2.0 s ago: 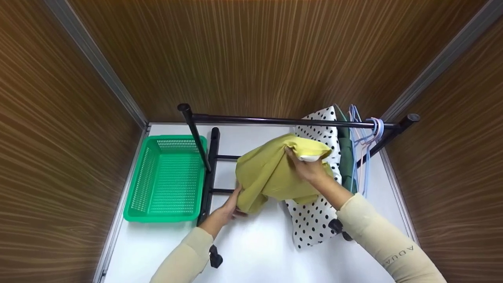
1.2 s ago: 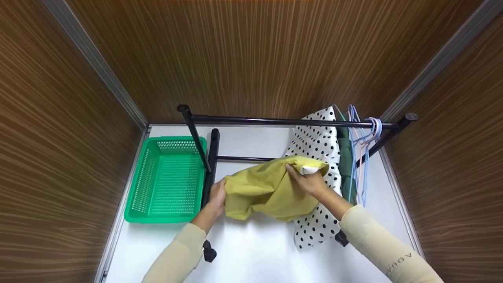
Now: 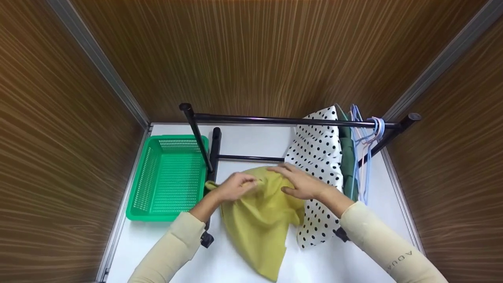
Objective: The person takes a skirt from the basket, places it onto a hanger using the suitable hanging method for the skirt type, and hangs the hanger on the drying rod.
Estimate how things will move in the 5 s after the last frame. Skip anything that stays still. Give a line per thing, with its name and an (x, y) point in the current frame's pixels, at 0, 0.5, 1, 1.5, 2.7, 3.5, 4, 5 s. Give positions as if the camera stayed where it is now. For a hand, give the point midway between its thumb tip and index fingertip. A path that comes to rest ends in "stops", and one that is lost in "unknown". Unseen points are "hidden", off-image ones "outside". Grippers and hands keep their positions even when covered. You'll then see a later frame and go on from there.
mustard yellow skirt: (258, 218) (252, 227) (249, 223) (253, 221) (264, 211) (262, 207) (262, 219) (266, 205)
left hand: (263, 182) (275, 203) (257, 189) (233, 177) (275, 175) (271, 167) (270, 158) (267, 168)
right hand: (280, 178) (275, 198) (295, 196) (299, 182) (283, 163) (287, 162) (262, 186) (288, 167)

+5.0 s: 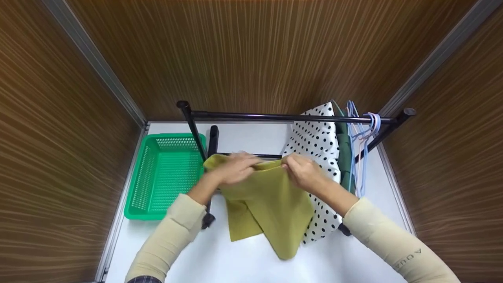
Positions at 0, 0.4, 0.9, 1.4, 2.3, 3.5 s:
mustard yellow skirt: (266, 201) (270, 211) (266, 208) (262, 209) (262, 207) (260, 201)
left hand: (265, 165) (284, 169) (281, 164) (279, 169) (264, 173) (245, 167)
right hand: (286, 163) (286, 162) (289, 162) (287, 165) (298, 160) (312, 156)

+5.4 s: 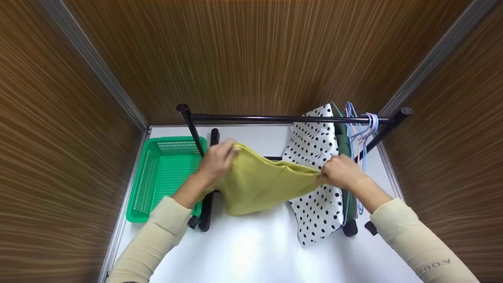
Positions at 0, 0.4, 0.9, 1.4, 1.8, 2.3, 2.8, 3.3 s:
mustard yellow skirt: (259, 182) (263, 189) (252, 200) (251, 203) (252, 204) (254, 197) (255, 195) (256, 192)
left hand: (241, 147) (257, 156) (275, 166) (278, 170) (277, 171) (260, 165) (249, 164) (239, 167)
right hand: (325, 177) (327, 187) (281, 164) (283, 169) (279, 171) (287, 166) (295, 163) (303, 157)

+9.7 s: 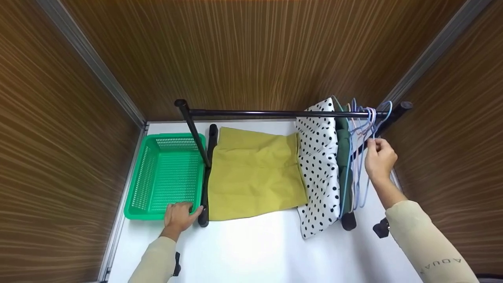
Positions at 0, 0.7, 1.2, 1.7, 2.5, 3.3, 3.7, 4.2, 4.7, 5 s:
light blue wire hanger: (367, 152) (366, 152) (362, 148) (351, 152) (326, 158) (293, 167) (276, 165) (274, 172) (281, 169) (287, 171)
right hand: (375, 139) (372, 139) (368, 140) (354, 142) (317, 157) (278, 174) (272, 180) (277, 179) (283, 174) (296, 169)

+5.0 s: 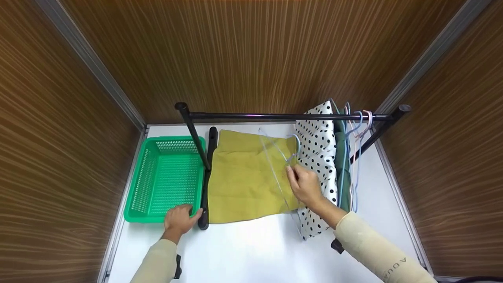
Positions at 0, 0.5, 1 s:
light blue wire hanger: (284, 173) (292, 173) (302, 174)
right hand: (293, 171) (299, 170) (306, 172)

